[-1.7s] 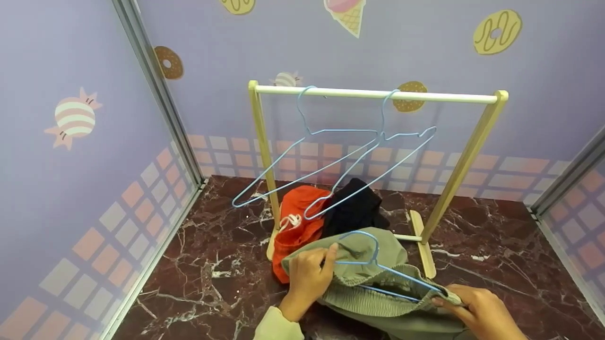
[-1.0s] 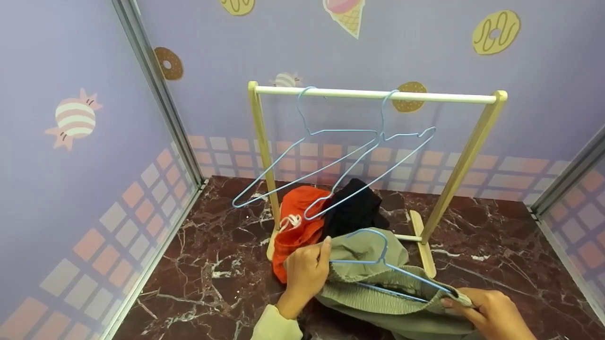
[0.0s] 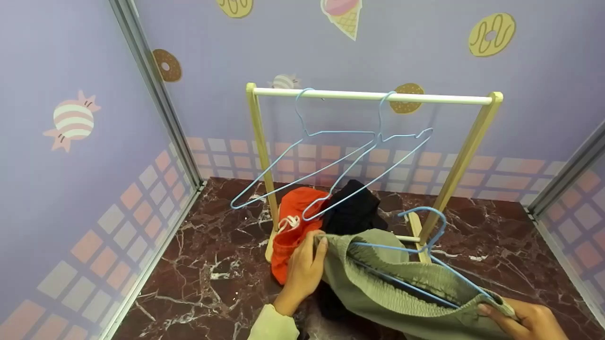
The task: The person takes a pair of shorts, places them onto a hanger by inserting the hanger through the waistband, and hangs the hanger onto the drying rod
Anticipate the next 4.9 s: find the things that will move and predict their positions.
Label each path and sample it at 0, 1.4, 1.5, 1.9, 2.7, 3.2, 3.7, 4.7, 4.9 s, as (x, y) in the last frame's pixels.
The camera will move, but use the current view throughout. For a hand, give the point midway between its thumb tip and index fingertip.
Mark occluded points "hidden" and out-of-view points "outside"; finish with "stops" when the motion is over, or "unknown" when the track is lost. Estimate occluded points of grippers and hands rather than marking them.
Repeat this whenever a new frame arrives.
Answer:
olive green shorts: (402, 302) (451, 274) (451, 271) (446, 256) (440, 238) (437, 239) (437, 240) (444, 240) (444, 240)
blue wire hanger: (423, 255) (507, 193) (504, 188) (486, 173) (465, 144) (462, 150) stops
black shorts with white drawstring: (351, 210) (351, 210) (351, 210) (351, 210) (351, 210) (351, 210) (351, 210) (350, 252) (351, 252)
left hand: (322, 233) (333, 258) (334, 261) (338, 267) (341, 271) (343, 269) (344, 264) (354, 256) (359, 257)
right hand: (489, 309) (535, 287) (529, 282) (516, 260) (496, 219) (487, 219) (482, 209) (401, 253) (382, 263)

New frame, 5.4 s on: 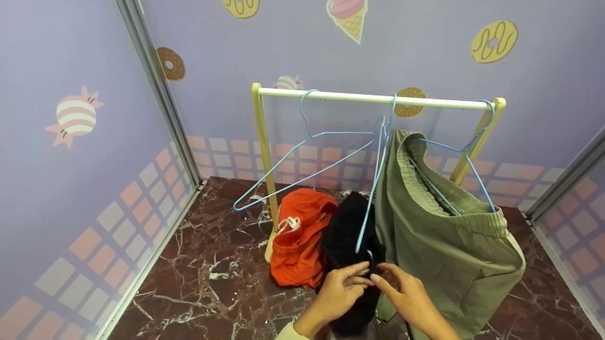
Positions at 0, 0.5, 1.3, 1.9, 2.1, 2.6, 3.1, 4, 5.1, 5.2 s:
black shorts with white drawstring: (351, 259) (354, 261) (359, 268) (363, 269) (363, 269) (369, 275) (371, 278) (371, 280) stops
left hand: (363, 271) (371, 279) (365, 278) (355, 271) (353, 270) (343, 271) (339, 283) (337, 274) (339, 259) (339, 260)
right hand: (371, 266) (372, 264) (379, 276) (387, 270) (393, 267) (411, 264) (415, 261) (408, 264) (400, 272) (401, 271)

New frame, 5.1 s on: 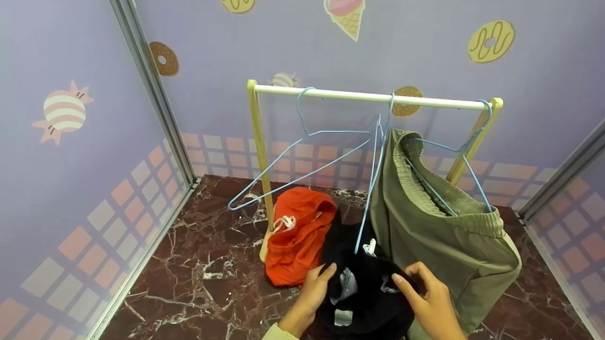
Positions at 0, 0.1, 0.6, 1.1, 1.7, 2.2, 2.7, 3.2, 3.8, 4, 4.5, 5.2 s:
left hand: (335, 259) (335, 260) (326, 250) (326, 248) (325, 255) (326, 259) stops
right hand: (396, 272) (397, 271) (401, 266) (394, 268) (390, 274) (392, 280) (383, 252) (380, 234) (370, 225) (366, 222) (360, 219) (362, 219)

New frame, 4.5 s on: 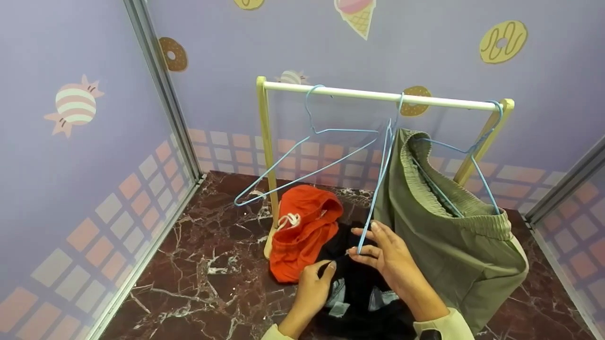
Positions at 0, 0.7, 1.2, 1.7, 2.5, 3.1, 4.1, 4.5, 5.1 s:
blue wire hanger: (386, 159) (387, 158) (388, 158) (390, 159) (395, 155) (399, 156) (403, 157) (408, 166) (408, 173)
right hand: (365, 218) (368, 218) (372, 218) (376, 218) (381, 212) (385, 217) (385, 221) (388, 230) (387, 241)

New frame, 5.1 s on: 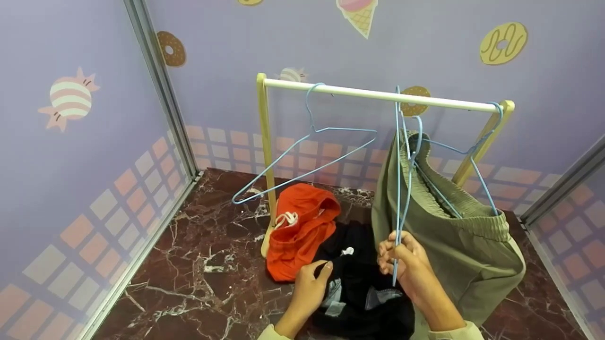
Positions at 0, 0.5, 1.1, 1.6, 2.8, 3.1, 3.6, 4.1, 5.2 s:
blue wire hanger: (407, 173) (412, 183) (415, 191) (412, 193) (408, 210) (407, 213) (406, 217) (405, 225) (407, 246)
left hand: (330, 259) (329, 259) (329, 258) (327, 257) (326, 255) (323, 256) (322, 254) stops
right hand: (386, 241) (388, 248) (390, 249) (393, 254) (398, 269) (398, 273) (398, 275) (402, 281) (411, 298)

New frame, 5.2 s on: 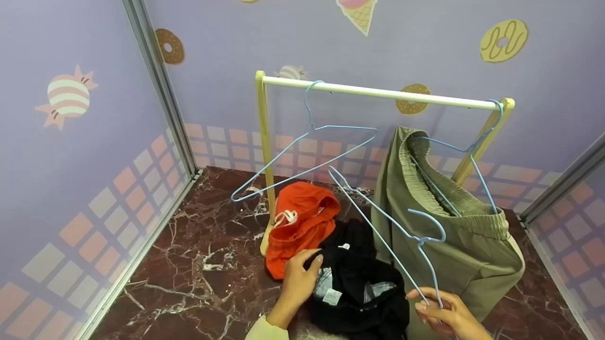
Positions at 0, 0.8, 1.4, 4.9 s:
blue wire hanger: (406, 245) (408, 256) (409, 267) hidden
right hand: (411, 297) (419, 306) (426, 314) unknown

